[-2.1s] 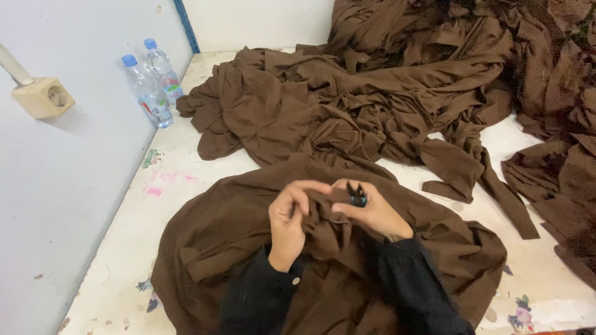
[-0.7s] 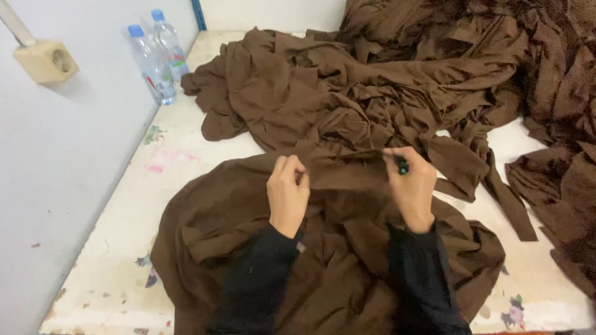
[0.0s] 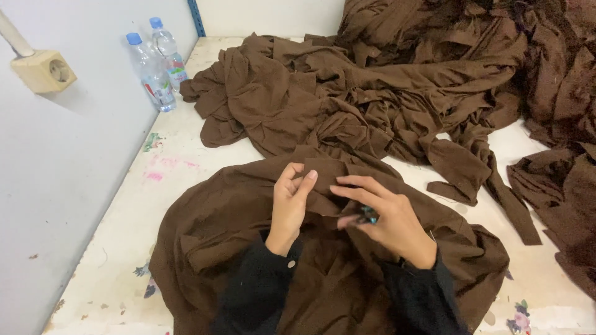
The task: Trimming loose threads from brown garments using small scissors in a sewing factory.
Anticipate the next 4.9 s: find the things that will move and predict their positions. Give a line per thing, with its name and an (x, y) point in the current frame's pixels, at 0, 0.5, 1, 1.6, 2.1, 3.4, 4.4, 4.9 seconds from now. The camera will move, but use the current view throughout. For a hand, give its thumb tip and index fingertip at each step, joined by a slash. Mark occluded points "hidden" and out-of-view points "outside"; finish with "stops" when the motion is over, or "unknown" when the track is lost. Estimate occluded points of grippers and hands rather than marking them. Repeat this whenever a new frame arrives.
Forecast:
black and teal thread snips: (369, 215) (407, 189) (390, 198) (395, 223) (385, 213) (340, 253) (338, 323) outside
brown buttoned shirt: (328, 247) (328, 245) (328, 242) (328, 244) (321, 245) (328, 265) (322, 265) (323, 273)
left hand: (312, 174)/(312, 174) (331, 190)/(334, 170) (346, 207)/(352, 191) (339, 192)/(328, 197) (335, 194)/(327, 193) (319, 248)/(297, 231) (317, 314)/(303, 299) (329, 266)/(320, 239)
right hand: (338, 219)/(337, 197) (377, 179)/(382, 193) (356, 198)/(368, 192) (361, 231)/(359, 228) (354, 218)/(353, 217) (336, 242)/(331, 243) (329, 312)/(328, 313) (465, 303)/(485, 307)

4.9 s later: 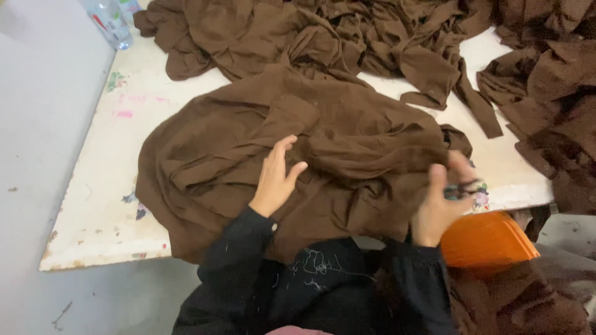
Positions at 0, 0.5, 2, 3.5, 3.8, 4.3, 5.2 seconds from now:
black and teal thread snips: (460, 190) (361, 166) (360, 200) (343, 268) (348, 253) (375, 249) (378, 271)
brown buttoned shirt: (300, 166) (297, 168) (300, 190) (290, 180) (286, 179) (281, 181) (286, 180)
left hand: (305, 162)/(295, 139) (268, 139)/(253, 135) (322, 237)/(317, 196) (320, 266)/(324, 261) (320, 261)/(323, 256) (317, 265)/(311, 274) (302, 261)/(313, 270)
right hand: (425, 165)/(442, 164) (358, 172)/(354, 156) (332, 206)/(335, 210) (329, 268)/(334, 249) (339, 252)/(342, 244) (347, 238)/(344, 229) (348, 267)/(346, 248)

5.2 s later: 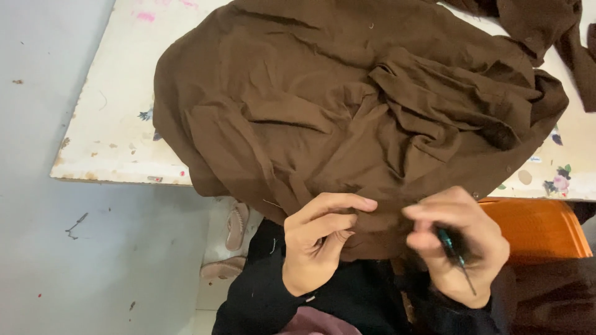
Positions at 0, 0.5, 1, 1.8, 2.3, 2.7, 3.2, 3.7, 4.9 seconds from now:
black and teal thread snips: (452, 251) (428, 220) (399, 226) (396, 224) (450, 199) (432, 177) (412, 208) (443, 197) (409, 221)
brown buttoned shirt: (343, 112) (355, 101) (345, 102) (344, 98) (343, 97) (345, 100) (341, 99) stops
left hand: (349, 220)/(357, 233) (370, 229)/(373, 235) (349, 224)/(363, 245) (350, 225)/(359, 246) (337, 188)/(331, 204) (330, 187)/(320, 210) (340, 195)/(329, 219) (319, 196)/(315, 219) (333, 191)/(320, 210)
right hand: (409, 238)/(406, 213) (384, 213)/(385, 226) (393, 235)/(376, 216) (385, 230)/(374, 219) (407, 194)/(417, 141) (395, 166)/(394, 163) (378, 195)/(368, 203) (421, 178)/(410, 185) (381, 209)/(371, 218)

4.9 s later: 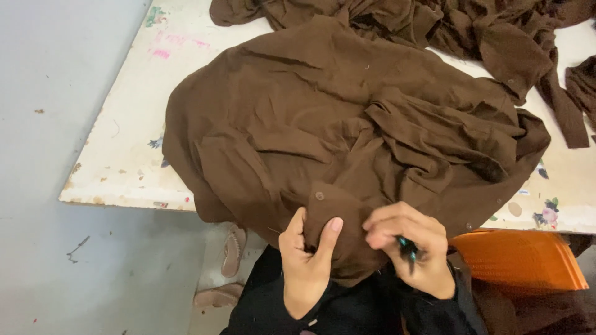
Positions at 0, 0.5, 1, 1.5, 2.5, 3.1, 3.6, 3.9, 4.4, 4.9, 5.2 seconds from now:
black and teal thread snips: (408, 249) (424, 217) (473, 196) (438, 231) (422, 221) (405, 257) (465, 262) (425, 214) (419, 216) (414, 224) (425, 228)
left hand: (337, 219)/(323, 236) (315, 213)/(300, 236) (306, 215)/(292, 238) (318, 219)/(301, 242) (351, 240)/(309, 186) (350, 218)/(325, 240) (337, 216)/(316, 239) (325, 217)/(319, 231) (322, 234)/(307, 230) (299, 218)/(279, 216) (353, 223)/(324, 244)
right hand: (382, 237)/(372, 245) (420, 206)/(400, 208) (473, 192)/(458, 177) (407, 217)/(403, 202) (386, 212)/(403, 233) (373, 237)/(377, 225) (442, 248)/(425, 264) (400, 210)/(388, 182) (385, 210)/(382, 212) (381, 217)/(376, 213) (382, 218)/(383, 211)

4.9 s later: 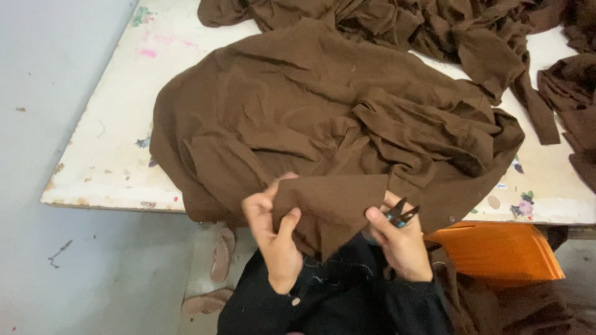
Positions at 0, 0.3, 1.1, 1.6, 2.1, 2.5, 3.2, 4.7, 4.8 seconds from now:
black and teal thread snips: (399, 215) (410, 217) (406, 232) (444, 229) (455, 216) (461, 210) (430, 231) (387, 242) (379, 239)
brown buttoned shirt: (326, 132) (334, 134) (333, 130) (327, 135) (332, 140) (330, 137) (347, 139) (338, 132) (342, 126)
left hand: (289, 211)/(269, 209) (342, 212)/(314, 234) (344, 233)/(341, 236) (334, 242)/(345, 236) (348, 239)/(331, 214) (354, 228)/(348, 237) (328, 214)/(325, 215) (348, 216)/(358, 225) (349, 217)/(354, 226)
right hand: (368, 209)/(364, 205) (370, 209)/(371, 203) (375, 213)/(371, 211) (407, 216)/(420, 185) (429, 206)/(436, 175) (437, 203)/(437, 171) (405, 217)/(408, 216) (354, 224)/(360, 201) (352, 221)/(353, 202)

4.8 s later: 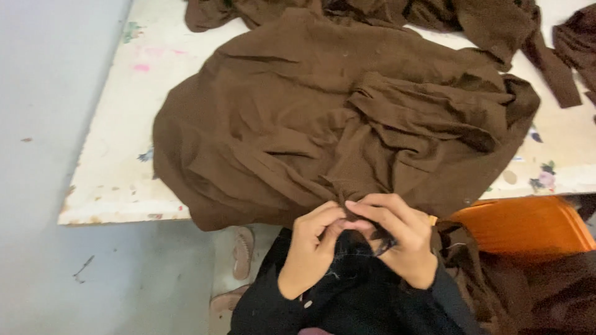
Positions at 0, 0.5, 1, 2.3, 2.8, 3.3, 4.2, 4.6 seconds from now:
black and teal thread snips: (382, 239) (392, 227) (403, 234) (436, 245) (393, 241) (396, 252) (387, 239) (406, 248)
brown buttoned shirt: (331, 125) (329, 129) (329, 128) (324, 128) (319, 131) (323, 132) stops
left hand: (348, 218)/(356, 227) (344, 214)/(349, 220) (347, 219)/(352, 219) (337, 238)/(351, 250) (327, 238)/(348, 250) (338, 236)/(348, 249) (339, 232)/(344, 246) (356, 240)/(345, 247)
right hand: (352, 223)/(351, 203) (351, 220)/(353, 213) (360, 224)/(360, 217) (421, 261)/(405, 224) (375, 245)/(381, 233) (389, 255)/(398, 239) (369, 249)/(377, 233) (380, 260)/(397, 225)

